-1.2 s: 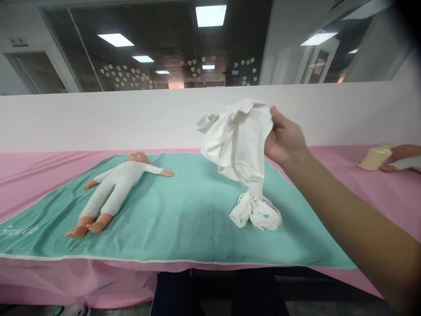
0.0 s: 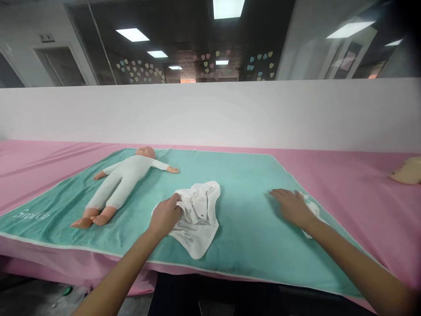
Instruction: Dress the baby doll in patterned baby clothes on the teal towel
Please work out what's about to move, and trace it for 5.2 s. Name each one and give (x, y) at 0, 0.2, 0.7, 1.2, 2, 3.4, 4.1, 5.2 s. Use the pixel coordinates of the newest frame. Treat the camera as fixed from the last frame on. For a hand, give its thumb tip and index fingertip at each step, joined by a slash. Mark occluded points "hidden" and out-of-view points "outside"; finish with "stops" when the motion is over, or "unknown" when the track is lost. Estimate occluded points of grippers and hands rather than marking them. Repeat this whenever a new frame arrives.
white patterned baby shirt: (196, 216) (200, 212) outside (184, 298) (207, 194) (213, 189) (209, 189) (215, 187)
white patterned baby pants: (310, 212) (295, 212) stops
left hand: (177, 206)/(181, 204) (194, 200)/(193, 202) (123, 208)/(100, 216) (126, 222)/(131, 223) (194, 170)/(187, 171) (205, 180)/(204, 175) (203, 178)/(203, 175) (202, 182)/(206, 180)
right hand: (280, 204)/(268, 194) (217, 220)/(211, 189) (221, 285)/(232, 265) (241, 212)/(242, 215) (226, 174)/(228, 173) (222, 178)/(225, 172) (215, 174)/(220, 171) (250, 171)/(249, 167)

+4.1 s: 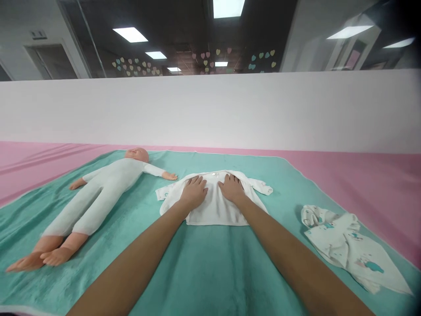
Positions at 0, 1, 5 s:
white patterned baby shirt: (214, 200) (221, 199) (193, 202)
baby doll with white cloth body: (117, 179) (117, 179) (224, 190)
left hand: (206, 188)/(206, 183) (206, 193)/(210, 190) (188, 180)/(188, 178)
right hand: (221, 182)/(226, 178) (266, 178)/(263, 173) (246, 182)/(239, 190)

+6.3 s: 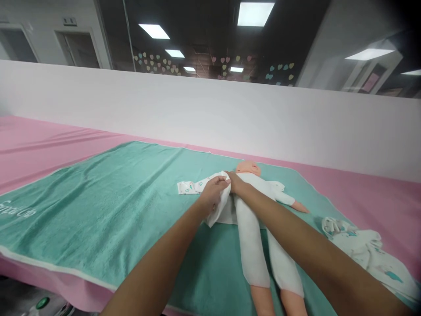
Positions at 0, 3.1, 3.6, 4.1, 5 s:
white patterned baby shirt: (218, 198) (253, 206) (254, 201) (257, 194) (236, 190)
baby doll with white cloth body: (257, 195) (223, 185) (220, 185) (223, 189) (231, 198)
left hand: (230, 181)/(228, 183) (256, 181)/(262, 179) (249, 180)/(252, 180) unknown
right hand: (216, 182)/(217, 181) (264, 192)/(261, 190) unknown

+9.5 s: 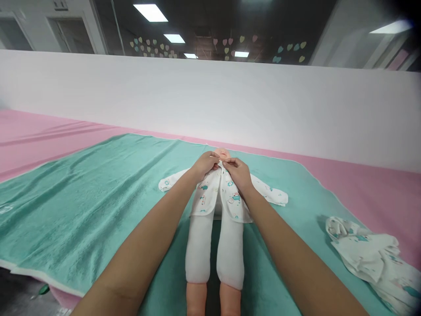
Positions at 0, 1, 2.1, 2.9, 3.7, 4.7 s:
left hand: (220, 162)/(219, 159) (223, 165)/(219, 159) (219, 165)/(222, 164) (217, 163)/(223, 163) (219, 173)/(221, 174) (202, 167)/(207, 165)
right hand: (224, 163)/(224, 162) (224, 166)/(225, 162) (225, 166)/(224, 165) (226, 167)/(221, 165) (223, 176)/(228, 182) (232, 163)/(234, 167)

